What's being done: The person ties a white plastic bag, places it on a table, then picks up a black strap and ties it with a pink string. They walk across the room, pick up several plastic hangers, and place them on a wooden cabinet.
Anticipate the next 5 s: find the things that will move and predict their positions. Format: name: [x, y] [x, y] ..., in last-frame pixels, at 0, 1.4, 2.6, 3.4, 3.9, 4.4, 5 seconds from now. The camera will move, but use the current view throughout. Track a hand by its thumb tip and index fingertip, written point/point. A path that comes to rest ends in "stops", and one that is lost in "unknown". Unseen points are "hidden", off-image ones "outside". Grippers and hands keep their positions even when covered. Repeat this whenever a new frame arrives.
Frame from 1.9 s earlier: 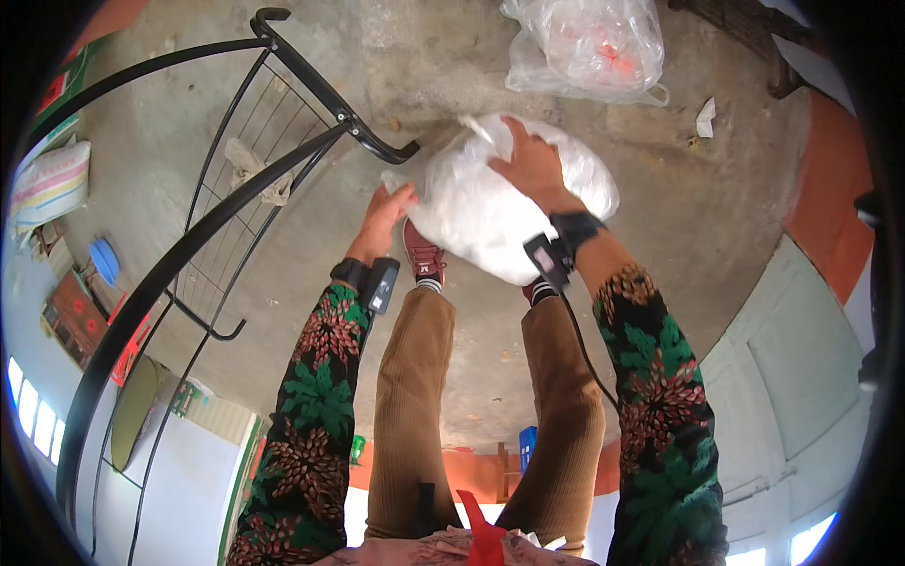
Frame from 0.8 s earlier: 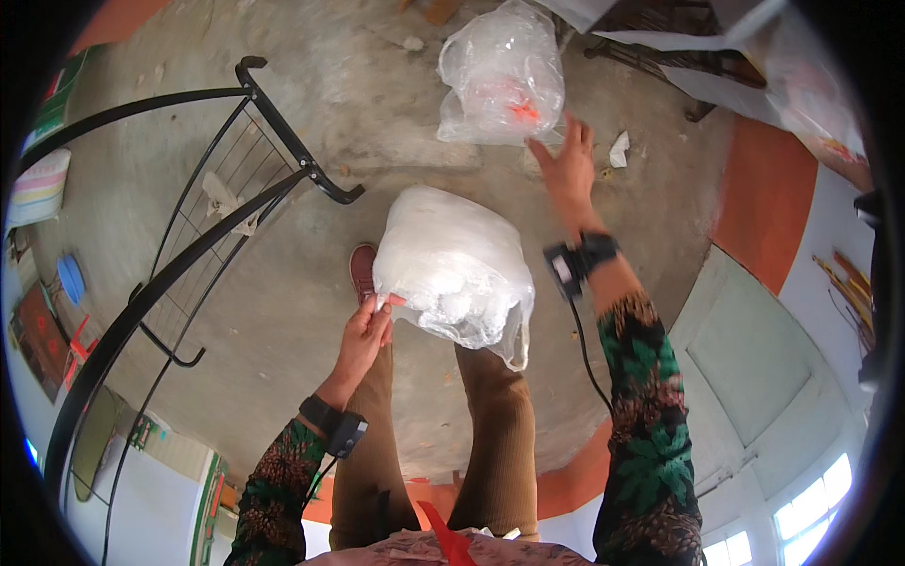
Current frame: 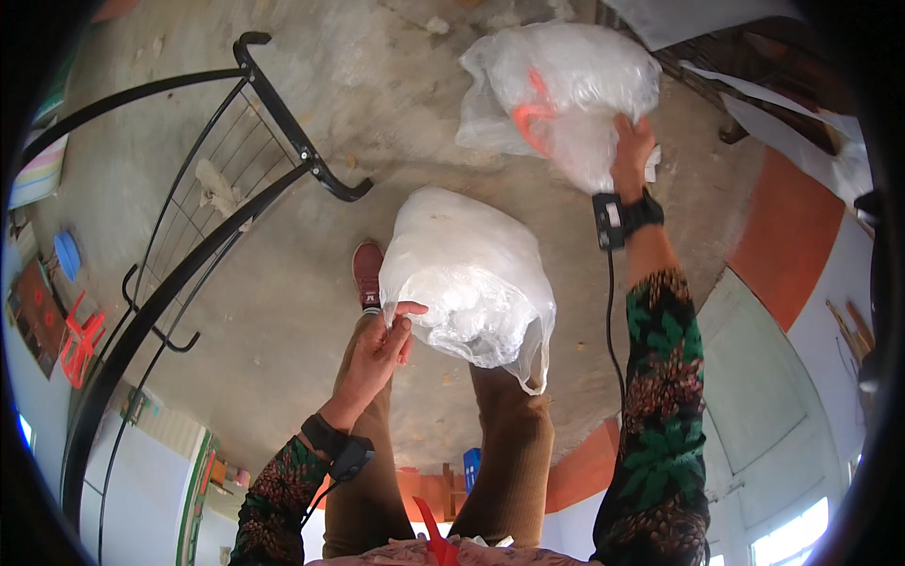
large white plastic bag: [467, 277] [485, 232] [463, 240] [456, 254] [457, 260] [462, 259] [468, 248]
clear bag with red plastic inside: [568, 93] [509, 357] hidden [512, 289] [498, 281] [517, 297] hidden
empty translucent plastic bag: [484, 120] [484, 120] [484, 120] [484, 120] [524, 85] [606, 209] [480, 373]
left hand: [410, 320]/[423, 314] [441, 279]/[427, 254] [442, 302]/[448, 275] [453, 293]/[462, 293] [444, 303]/[457, 298] [441, 294]/[452, 295] [431, 298]/[440, 286]
right hand: [614, 117]/[617, 112] [516, 290]/[523, 269] [513, 229]/[511, 225] [549, 280]/[536, 264] [538, 146]/[536, 136] [640, 202]/[637, 190] [522, 389]/[513, 383]

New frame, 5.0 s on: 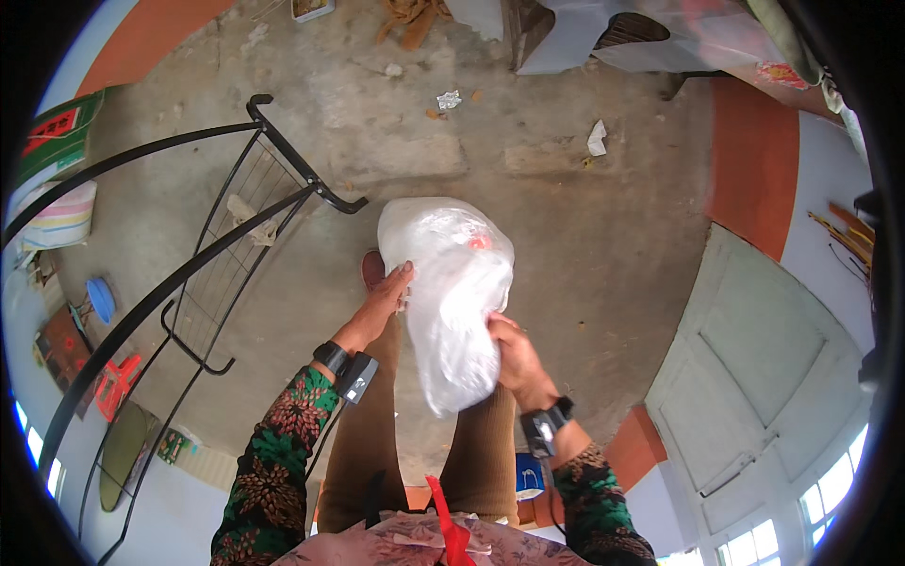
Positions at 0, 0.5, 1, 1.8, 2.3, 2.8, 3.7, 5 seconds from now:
large white plastic bag: [436, 233] [439, 245] [431, 236] [425, 241] [429, 243] [484, 259] [601, 390] outside
empty translucent plastic bag: [455, 328] [418, 301] hidden hidden hidden hidden hidden hidden
left hand: [410, 273]/[421, 269] [421, 285]/[411, 258] [418, 297]/[416, 275] [407, 272]/[407, 261] [455, 298]/[435, 283] [456, 303]/[457, 283] [549, 413]/[545, 372] [480, 523]/[497, 514]
right hand: [485, 331]/[476, 325] [430, 305]/[445, 279] [410, 255]/[417, 249] [480, 278]/[482, 260] [460, 300]/[470, 306] [457, 307]/[462, 320] outside/[483, 550] outside

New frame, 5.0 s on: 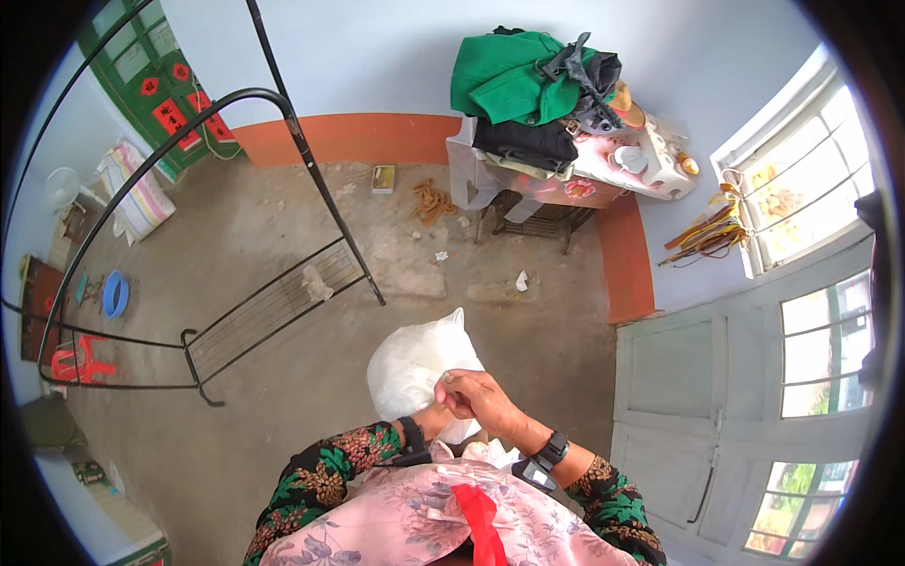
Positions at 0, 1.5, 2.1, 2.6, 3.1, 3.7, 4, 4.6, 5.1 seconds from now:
large white plastic bag: [419, 368] [428, 372] [414, 392] [427, 388] [422, 344] [463, 373] [446, 342] [435, 373] [376, 383]
left hand: [462, 409]/[473, 400] [389, 404]/[404, 377] [434, 377]/[452, 396] [441, 402]/[446, 397] [410, 369]/[424, 368] [442, 375]/[448, 392] [436, 388]/[435, 401] [417, 388]/[430, 397] [393, 379]/[413, 358]
right hand: [453, 381]/[443, 401] [478, 349]/[465, 349] [428, 422]/[431, 422] [477, 373]/[475, 380] [485, 354]/[479, 363] [493, 326]/[501, 338] [509, 301]/[515, 308] [506, 304]/[485, 307] [461, 334]/[435, 329]

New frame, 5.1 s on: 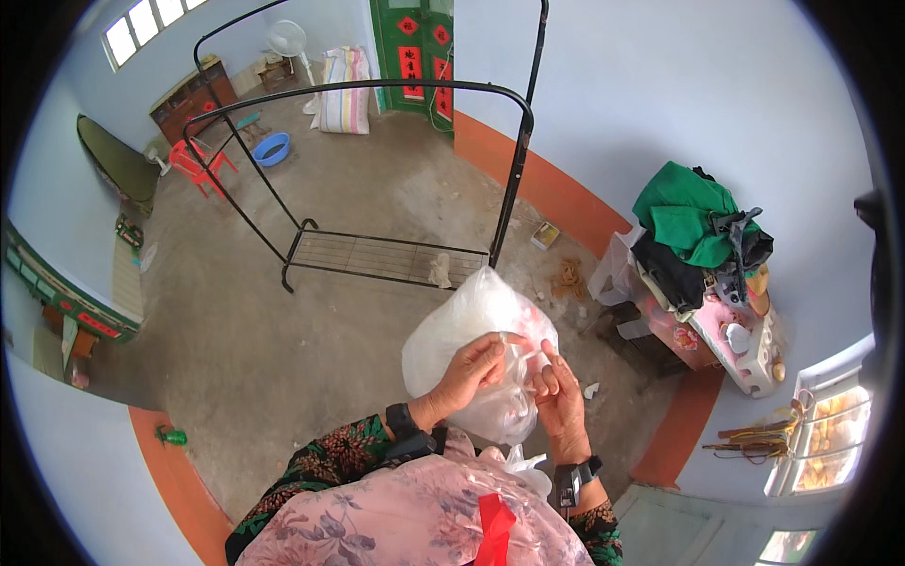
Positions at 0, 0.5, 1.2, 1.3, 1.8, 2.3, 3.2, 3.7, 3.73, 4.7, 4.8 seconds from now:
large white plastic bag: [478, 347] [508, 386] [499, 373] [499, 371] [488, 370] [501, 381] [477, 372] [494, 377] [494, 378] [566, 393] [572, 392]
left hand: [500, 347]/[521, 347] [498, 413]/[510, 415] [499, 410]/[515, 404] [504, 407]/[514, 401] [522, 411]/[508, 398] [516, 398]/[503, 392] [491, 374]/[479, 377] [488, 331]/[475, 333] [489, 331]/[476, 332] [579, 373]/[577, 375] [586, 369]/[585, 372]
right hand: [559, 359]/[542, 346] [577, 376]/[561, 368] [527, 398]/[510, 375] [525, 396]/[513, 371] [518, 393]/[524, 359] [519, 398]/[523, 383] [504, 406]/[509, 407] [500, 412]/[509, 415] [500, 413]/[510, 416] [591, 387]/[591, 390] [598, 384]/[599, 387]

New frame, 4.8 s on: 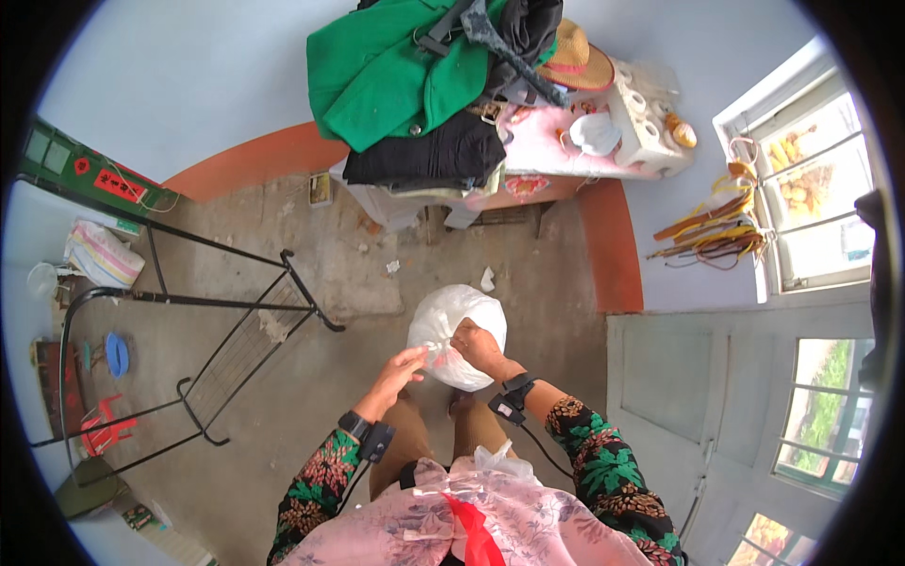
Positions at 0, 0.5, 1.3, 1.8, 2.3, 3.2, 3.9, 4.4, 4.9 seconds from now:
large white plastic bag: [455, 334] [503, 250] stops
mottled grey coat hanger: [488, 35] [488, 35] [477, 27] [491, 23] [486, 10] [335, 98] [346, 165] [390, 208] [422, 229]
black clip trouser hanger: [449, 23] [449, 23] [449, 23] [459, 24] outside [344, 104] [358, 162] [404, 196] [421, 229]
left hand: [420, 358]/[426, 352] [372, 299]/[381, 298] [408, 68]/[398, 63] [452, 43]/[444, 53] [409, 6]/[409, 8] [355, 169]/[355, 174] [380, 219]/[351, 198] [420, 269]/[391, 241] [392, 248]/[374, 208]
right hand: [455, 344]/[459, 344] [507, 244]/[510, 245] [518, 92]/[536, 90] [545, 97]/[556, 83] [514, 86]/[526, 74] [387, 199]/[392, 173] [382, 264]/[393, 251] [389, 219]/[402, 193] [421, 209]/[425, 198]

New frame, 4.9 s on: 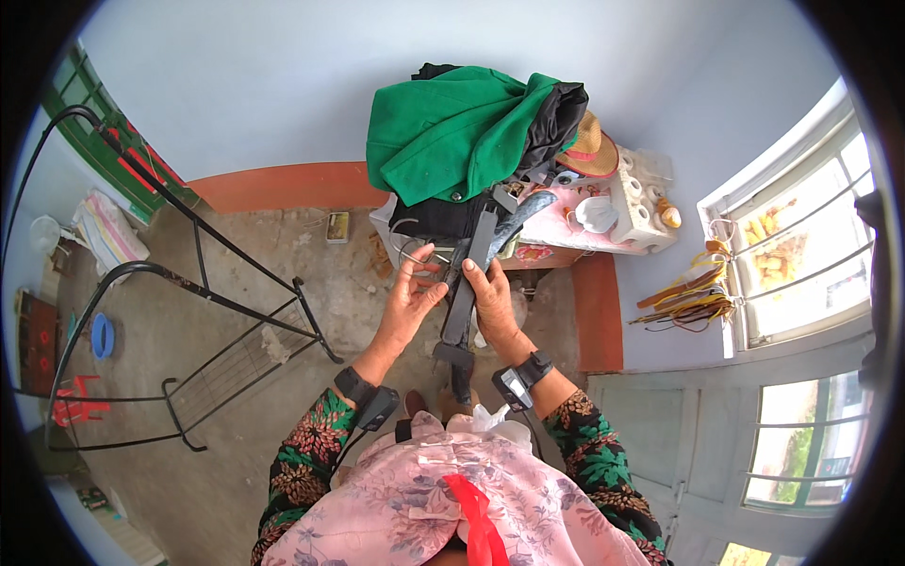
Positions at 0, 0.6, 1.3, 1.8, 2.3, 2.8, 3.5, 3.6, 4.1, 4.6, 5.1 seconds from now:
mottled grey coat hanger: [470, 276] [466, 281] [473, 264] [504, 230] [487, 234] [487, 241] [493, 237] [494, 237] [496, 247] [501, 246] [581, 266]
black clip trouser hanger: [471, 276] [464, 277] [465, 262] [508, 231] [493, 238] [495, 241] [501, 239] [501, 238] [508, 240] [512, 244] [592, 261]
short white strap: hidden hidden hidden hidden [699, 266] [699, 266] [696, 270] [689, 267] [589, 271] [652, 281] [586, 290]
left hand: [444, 287]/[431, 255] [434, 281]/[433, 267] [460, 297]/[455, 286] [492, 266]/[488, 262] [478, 268]/[470, 264] [483, 271]/[473, 270] [488, 268]/[480, 268] [488, 268]/[481, 268] [496, 272]/[489, 272] [500, 276]/[491, 273] [572, 294]/[560, 285]
right hand: [470, 261]/[469, 253] [454, 269]/[457, 260] [451, 273]/[454, 262] [578, 286]/[571, 285] [732, 321]/[732, 323] [716, 293]/[718, 294] [704, 279]/[706, 279] [686, 282]/[689, 281] [607, 258]/[603, 264] [669, 269]/[666, 271] [606, 284]/[602, 284]

